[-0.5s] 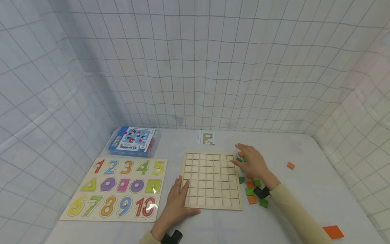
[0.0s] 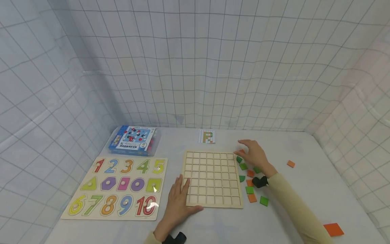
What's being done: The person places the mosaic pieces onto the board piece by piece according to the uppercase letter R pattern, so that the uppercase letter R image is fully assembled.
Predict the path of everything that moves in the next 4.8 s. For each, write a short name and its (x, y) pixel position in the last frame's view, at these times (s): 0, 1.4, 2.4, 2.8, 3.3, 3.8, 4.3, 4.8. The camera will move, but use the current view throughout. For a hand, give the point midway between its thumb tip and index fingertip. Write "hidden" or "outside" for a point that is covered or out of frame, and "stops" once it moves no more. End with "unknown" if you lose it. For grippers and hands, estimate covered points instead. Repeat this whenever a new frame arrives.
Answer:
orange square mosaic tile: (241, 151) (242, 150) (231, 152) (213, 155) (203, 159) stops
right hand: (230, 147) (233, 152) (223, 152) (207, 156) (197, 159) stops

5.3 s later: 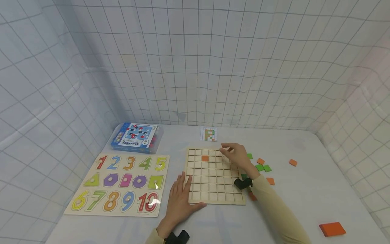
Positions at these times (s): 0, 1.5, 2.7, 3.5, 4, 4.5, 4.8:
green square mosaic tile: (250, 156) (249, 155) (248, 156) (211, 158) (205, 164) stops
right hand: (214, 148) (242, 152) (241, 156) (205, 159) (199, 163) stops

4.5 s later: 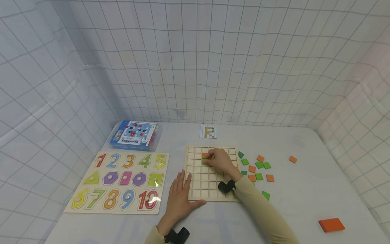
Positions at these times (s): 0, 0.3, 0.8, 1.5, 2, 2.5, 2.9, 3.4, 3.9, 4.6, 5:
orange square mosaic tile: (260, 159) (260, 159) (260, 159) (260, 159) (260, 159) (260, 159) (260, 159) (260, 159) (259, 158) (232, 156) (214, 161)
right hand: (198, 161) (198, 162) (199, 162) (213, 151) (238, 143) (251, 146) (253, 152) (253, 156) (253, 158) (225, 157) (206, 162)

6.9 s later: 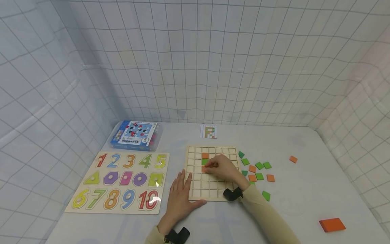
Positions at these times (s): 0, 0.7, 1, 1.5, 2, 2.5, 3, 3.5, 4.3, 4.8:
green square mosaic tile: (267, 165) (267, 165) (267, 165) (267, 165) (267, 165) (266, 164) (266, 164) (266, 160) (215, 166) (206, 174)
right hand: (199, 169) (227, 151) (244, 148) (257, 152) (259, 161) (259, 164) (260, 164) (259, 160) (209, 166) (200, 173)

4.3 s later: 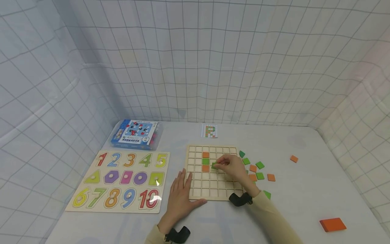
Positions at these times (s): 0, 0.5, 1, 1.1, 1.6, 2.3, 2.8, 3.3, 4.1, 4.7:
green square mosaic tile: (215, 165) (207, 174) stops
right hand: (210, 165) (200, 172) (199, 174) (199, 174) (200, 175) (200, 176) (209, 167) (232, 156) (246, 159) (246, 165)

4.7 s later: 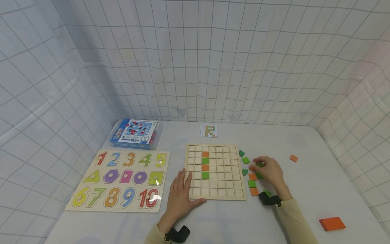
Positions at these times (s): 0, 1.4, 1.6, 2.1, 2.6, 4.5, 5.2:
orange square mosaic tile: (252, 168) (222, 174) (213, 178) (205, 183) stops
right hand: (245, 164) (217, 174) (207, 178) (198, 182) (198, 183) (253, 154) (253, 163)

